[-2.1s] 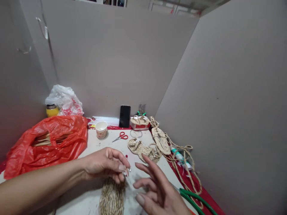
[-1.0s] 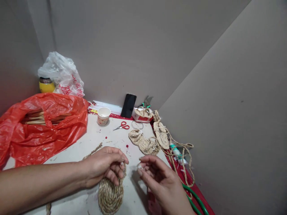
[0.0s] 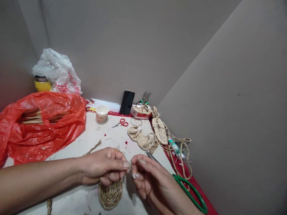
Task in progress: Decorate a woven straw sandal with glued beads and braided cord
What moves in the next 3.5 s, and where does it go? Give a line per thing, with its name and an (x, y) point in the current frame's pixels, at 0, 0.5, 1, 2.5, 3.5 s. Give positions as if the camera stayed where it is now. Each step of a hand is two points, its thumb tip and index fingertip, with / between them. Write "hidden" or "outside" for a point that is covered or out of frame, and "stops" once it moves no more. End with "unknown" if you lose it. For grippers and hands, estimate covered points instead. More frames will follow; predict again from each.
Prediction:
small pearly bead ornament: (135, 176) (130, 171) (131, 172) (131, 175) (130, 171)
left hand: (134, 165)/(124, 171) (133, 166)/(128, 177) (132, 174)/(131, 179) (106, 145)/(108, 148) (126, 171)/(127, 169)
right hand: (138, 160)/(133, 162) (130, 173)/(131, 176) (129, 172)/(134, 177) (135, 166)/(133, 167) (138, 165)/(133, 164)

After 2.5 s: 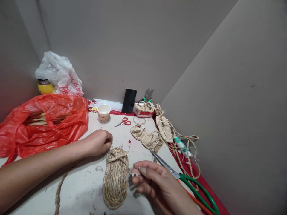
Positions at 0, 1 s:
left hand: (108, 144)/(111, 148) (129, 170)/(130, 168)

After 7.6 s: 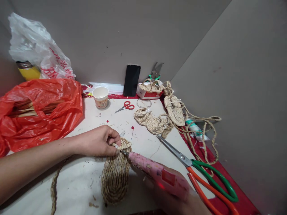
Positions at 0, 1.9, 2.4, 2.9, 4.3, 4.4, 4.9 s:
pink hot glue gun: (159, 174) hidden (169, 165) stops
left hand: (115, 154)/(119, 152) (119, 138)/(118, 135) (101, 136)/(104, 139) (108, 133)/(107, 137) (119, 152)/(117, 159) (119, 153)/(115, 162) (119, 154)/(119, 158)

